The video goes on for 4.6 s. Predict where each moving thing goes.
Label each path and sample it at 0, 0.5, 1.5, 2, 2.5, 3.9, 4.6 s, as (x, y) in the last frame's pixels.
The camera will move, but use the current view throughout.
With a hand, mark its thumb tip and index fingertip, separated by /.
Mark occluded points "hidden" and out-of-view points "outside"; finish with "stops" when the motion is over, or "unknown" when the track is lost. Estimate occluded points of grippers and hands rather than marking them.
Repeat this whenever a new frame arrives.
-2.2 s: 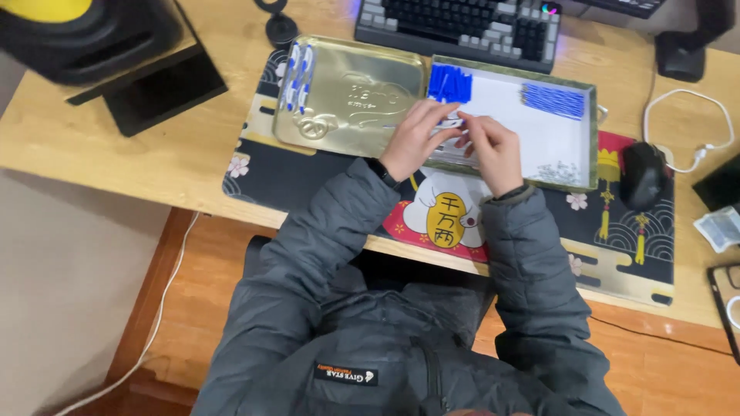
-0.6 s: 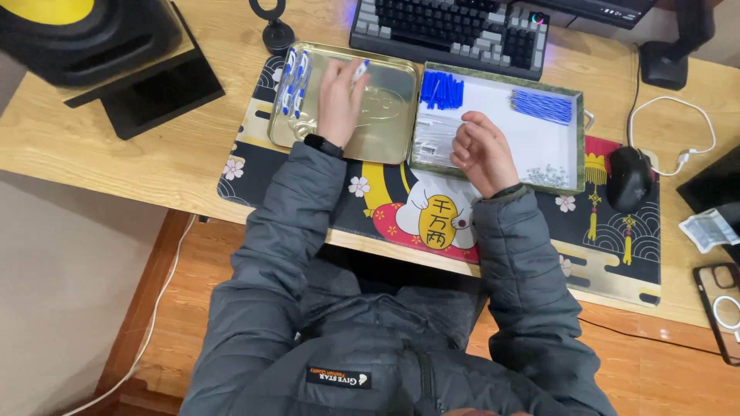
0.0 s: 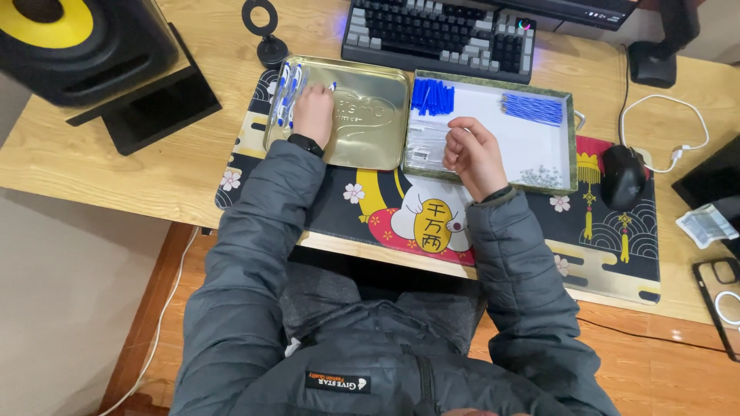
blue and white assembled pen: (324, 90) (304, 75) (303, 95) stops
clear pen barrel with white clip: hidden hidden (465, 128) (456, 140) (472, 145) (454, 127) (427, 101)
left hand: (317, 101)/(325, 99) (299, 94)/(303, 91) (410, 134)/(408, 146) (417, 137)/(415, 150) (420, 142)/(418, 157) (447, 135)/(457, 122) (418, 109)/(421, 100)
right hand: (453, 129)/(448, 128) (446, 135)/(440, 132) (462, 127)/(460, 114) (452, 139)/(452, 132) (458, 148)/(465, 137) (461, 130)/(460, 121) (536, 126)/(541, 131)

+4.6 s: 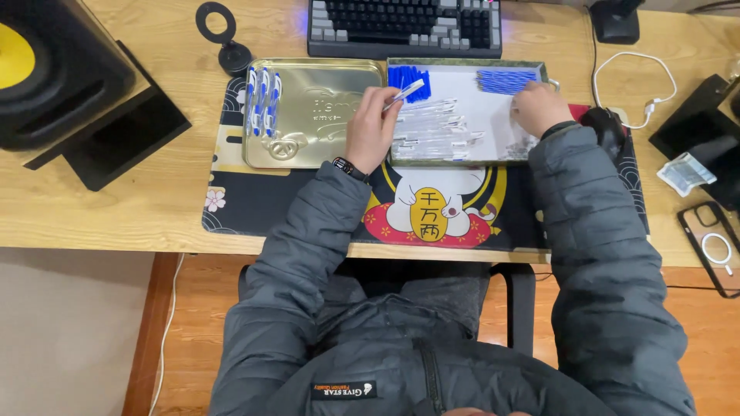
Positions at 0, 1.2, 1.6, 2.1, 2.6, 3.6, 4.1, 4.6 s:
clear pen barrel with white clip: (405, 94) (401, 86) (403, 88) (409, 111) (415, 111) (420, 110) (413, 111) (405, 105)
thin blue ink refill: hidden hidden hidden hidden hidden hidden (519, 84) (481, 71)
small metal spring: hidden hidden hidden (456, 100) (437, 99) hidden hidden hidden
left hand: (398, 104)/(399, 93) (397, 101)/(399, 88) (400, 104)/(401, 90) (412, 116)/(414, 106) (413, 115)/(415, 108) (418, 116)/(417, 107) (416, 117)/(414, 110) (403, 112)/(410, 96)
right hand: (514, 102)/(520, 106) (504, 143)/(507, 142) (510, 148)/(510, 147) (464, 105)/(460, 101) (442, 100)/(439, 98) (516, 96)/(520, 96) (513, 92)/(518, 92) (496, 95)/(496, 92)

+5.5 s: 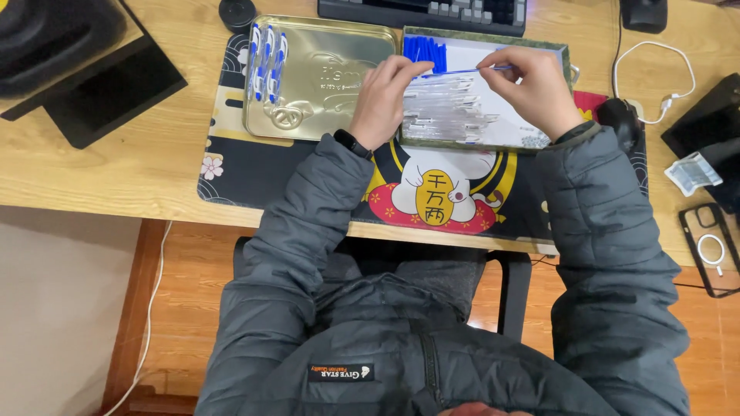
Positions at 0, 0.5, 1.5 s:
clear pen barrel with white clip: (412, 80) (425, 76) (433, 78)
left hand: (394, 86)/(428, 64) (397, 90)/(432, 69) (412, 102)/(441, 57)
right hand: (484, 69)/(480, 68) (487, 67)/(485, 65) (482, 59)/(483, 13)

